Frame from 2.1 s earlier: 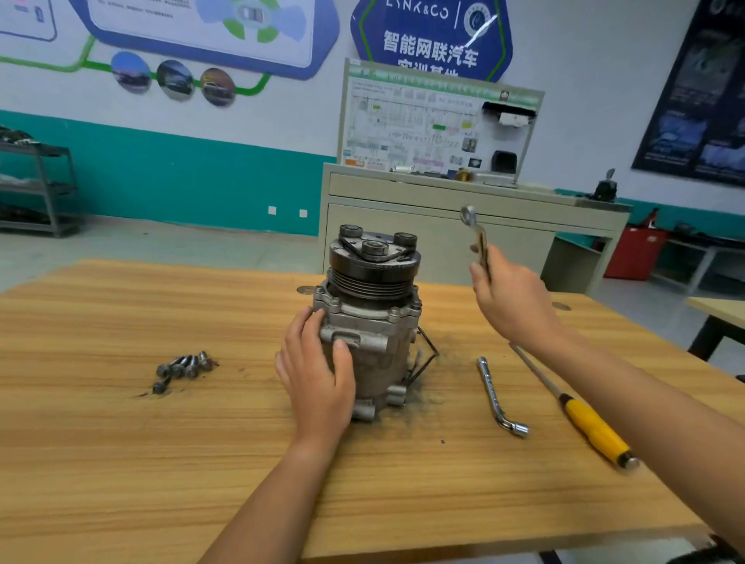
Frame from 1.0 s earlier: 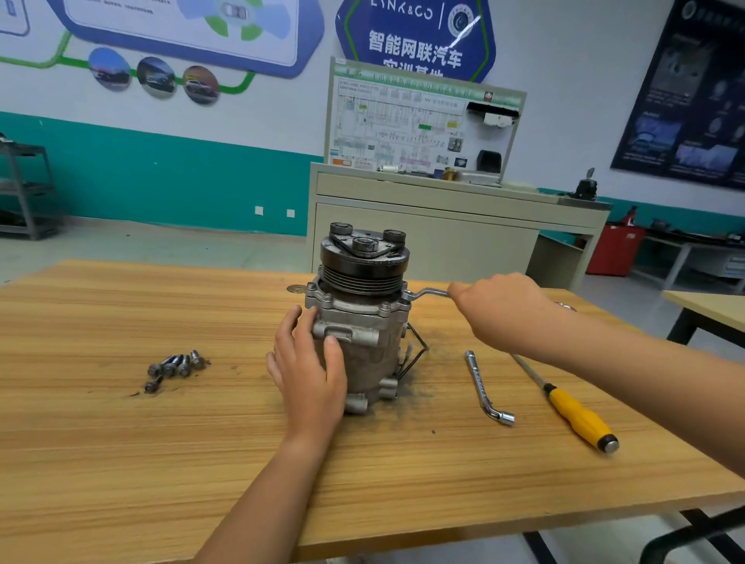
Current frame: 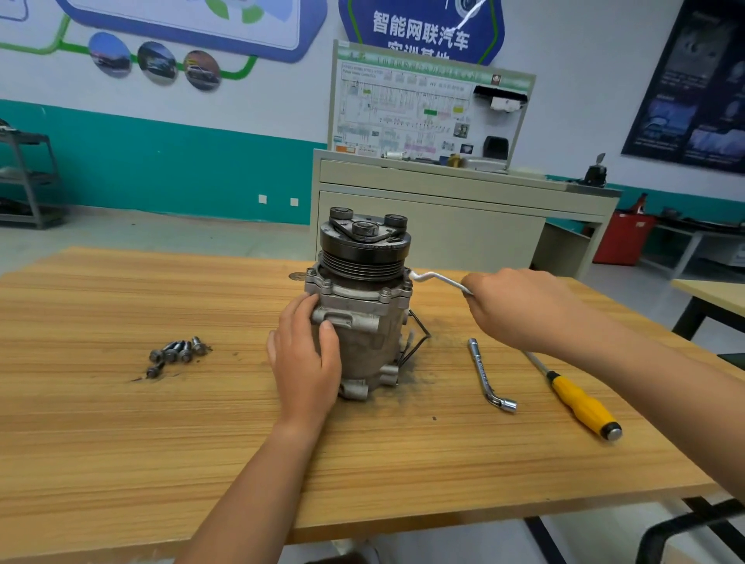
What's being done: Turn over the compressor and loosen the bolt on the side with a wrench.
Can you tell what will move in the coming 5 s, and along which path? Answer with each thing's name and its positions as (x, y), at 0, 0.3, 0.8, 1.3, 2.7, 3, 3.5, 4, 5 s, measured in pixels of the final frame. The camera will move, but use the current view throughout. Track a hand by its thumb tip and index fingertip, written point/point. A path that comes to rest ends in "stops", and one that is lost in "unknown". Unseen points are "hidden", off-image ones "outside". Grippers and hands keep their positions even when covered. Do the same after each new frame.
silver offset ring wrench: (480, 295) (472, 293) (472, 295) (474, 292) (428, 250) (482, 212) (474, 293) (480, 281) (421, 246)
left hand: (323, 318)/(318, 293) (325, 319)/(318, 294) (324, 318)/(317, 294) (328, 320)/(318, 296) (330, 320)/(317, 294) (332, 319)/(318, 294) (342, 324)/(322, 293) (384, 354)/(357, 298) (363, 341)/(334, 298)
right hand: (466, 287)/(466, 293) (469, 288)/(455, 286) (471, 294)/(453, 287) (471, 299)/(458, 283) (457, 269)/(437, 253) (476, 223)/(474, 198) (469, 291)/(442, 270) (463, 281)/(453, 282) (433, 264)/(418, 248)

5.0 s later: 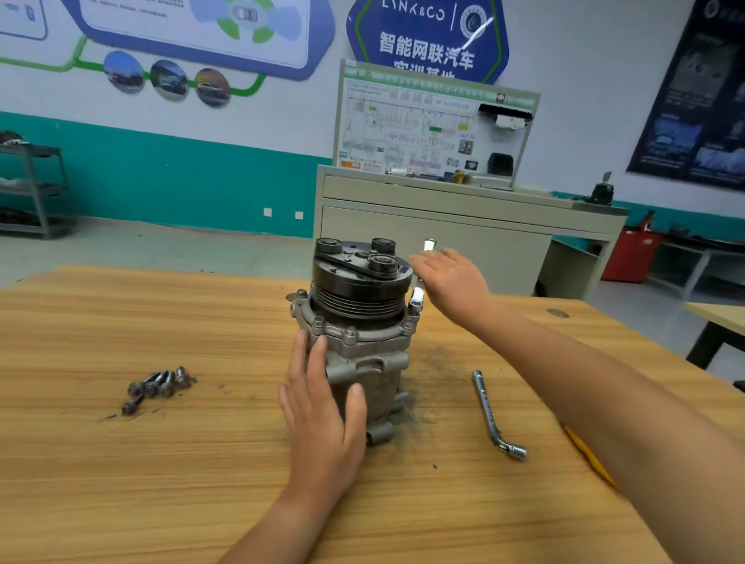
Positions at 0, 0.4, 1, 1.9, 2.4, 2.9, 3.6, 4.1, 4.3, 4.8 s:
silver offset ring wrench: (423, 272) (481, 297) (486, 319) (481, 306) (487, 313) (477, 305) (473, 303) stops
left hand: (355, 383)/(325, 334) (355, 383)/(324, 333) (355, 384)/(326, 335) (353, 381)/(336, 333) (352, 383)/(333, 336) (351, 384)/(331, 334) (345, 384)/(313, 329) (337, 378)/(302, 330) stops
right hand: (435, 291)/(419, 275) (465, 292)/(460, 293) (459, 318)/(465, 320) (463, 300)/(453, 275) (465, 307)/(458, 302) (441, 312)/(457, 307) (453, 308)/(453, 305) (465, 305)/(457, 307) (463, 299)/(456, 299) (462, 300)/(436, 290)

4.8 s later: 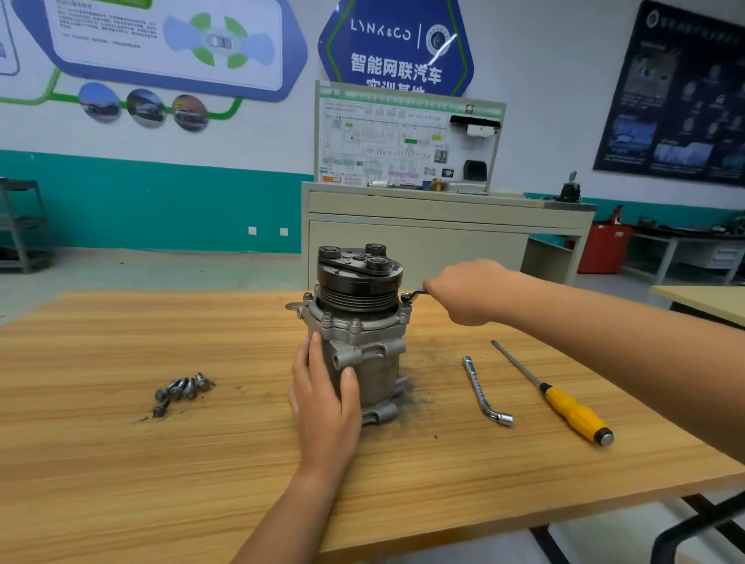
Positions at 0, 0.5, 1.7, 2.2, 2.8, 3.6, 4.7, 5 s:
silver offset ring wrench: (456, 291) (459, 296) (464, 277) (467, 311) (480, 302) (420, 276) (466, 299) (456, 288)
left hand: (346, 365)/(314, 328) (346, 368)/(315, 328) (362, 363)/(321, 321) (363, 356)/(300, 315) (332, 347)/(301, 310) (334, 355)/(309, 314) stops
right hand: (448, 290)/(426, 285) (454, 298)/(439, 295) (455, 282)/(449, 270) (456, 307)/(440, 299) (434, 311)/(420, 286) (429, 291)/(411, 275) (442, 305)/(445, 302) (455, 297)/(432, 277)

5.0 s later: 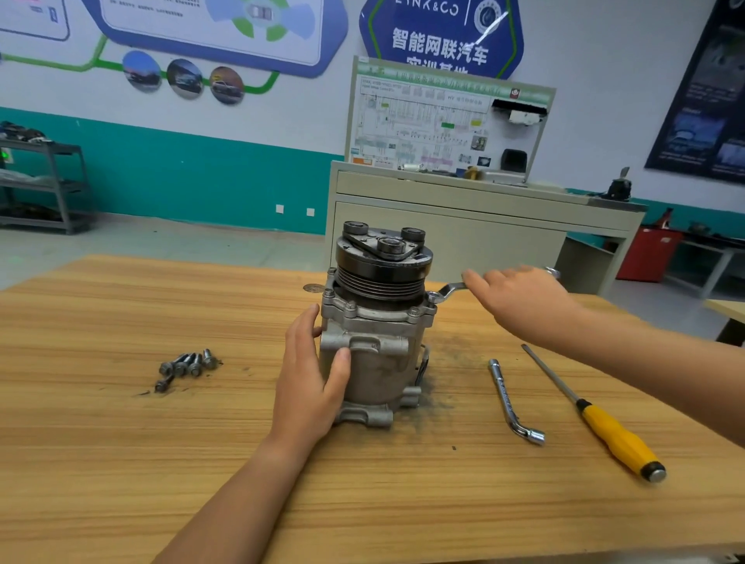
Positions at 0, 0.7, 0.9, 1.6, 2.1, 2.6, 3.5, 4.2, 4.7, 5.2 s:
silver offset ring wrench: (491, 283) (526, 292) (501, 317) (505, 289) (504, 244) (498, 312) (444, 267) (504, 315) (514, 296) (458, 260)
right hand: (489, 293)/(464, 269) (497, 274)/(489, 273) (483, 312)/(463, 298) (499, 297)/(462, 273) (486, 246)/(479, 229) (487, 309)/(463, 294) (448, 275)/(435, 264) (491, 309)/(474, 306) (495, 297)/(480, 280) (456, 260)/(444, 252)

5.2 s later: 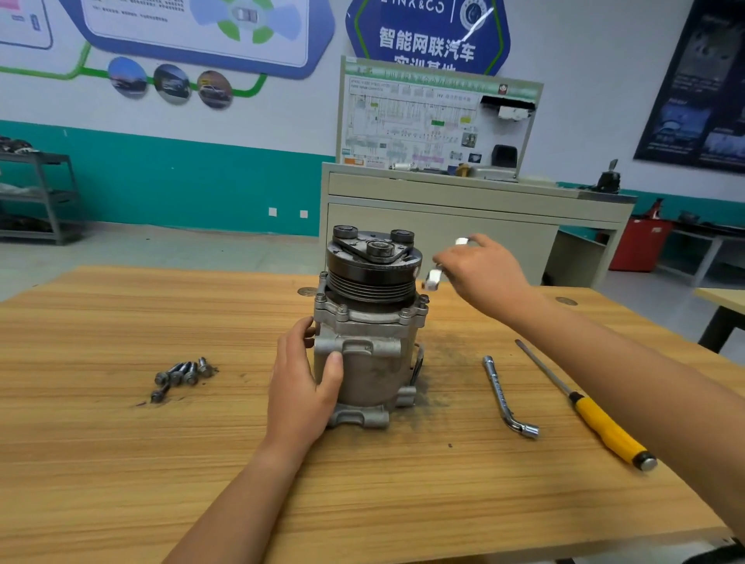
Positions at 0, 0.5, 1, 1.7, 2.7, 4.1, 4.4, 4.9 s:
silver offset ring wrench: (448, 259) (495, 313) (503, 303) (454, 260) (510, 300) (493, 302) (486, 292) (484, 295)
right hand: (446, 259)/(435, 252) (477, 306)/(461, 298) (466, 302)/(465, 302) (455, 260)/(440, 242) (458, 299)/(454, 282) (471, 302)/(464, 303) (474, 291)/(465, 294) (475, 294)/(472, 303)

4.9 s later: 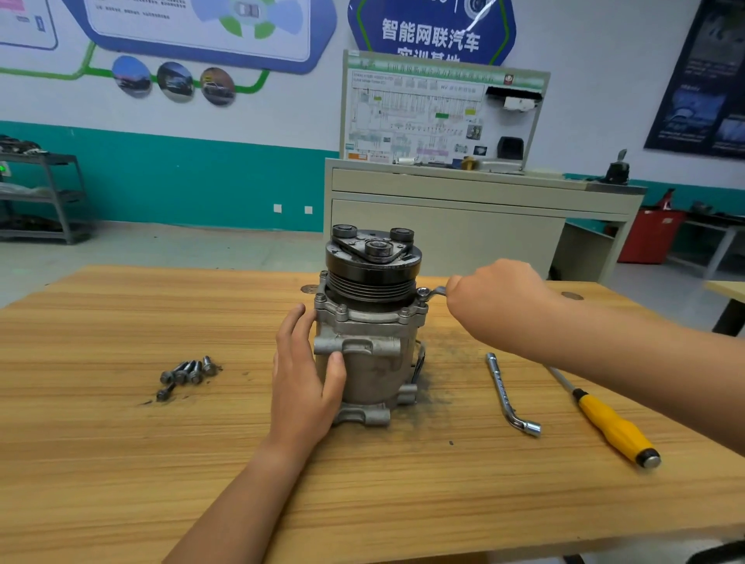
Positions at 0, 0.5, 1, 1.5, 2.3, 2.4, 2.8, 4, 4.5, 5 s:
silver offset ring wrench: (483, 293) (486, 292) (481, 293) (443, 261) (493, 309) (500, 307) (505, 289) (504, 312) (488, 279) (494, 241)
right hand: (474, 292)/(471, 301) (469, 291)/(467, 295) (466, 299)/(469, 307) (450, 269)/(429, 257) (482, 304)/(457, 288) (482, 300)/(454, 276) (490, 295)/(454, 270) (483, 302)/(452, 284) (486, 284)/(455, 268) (478, 237)/(485, 205)

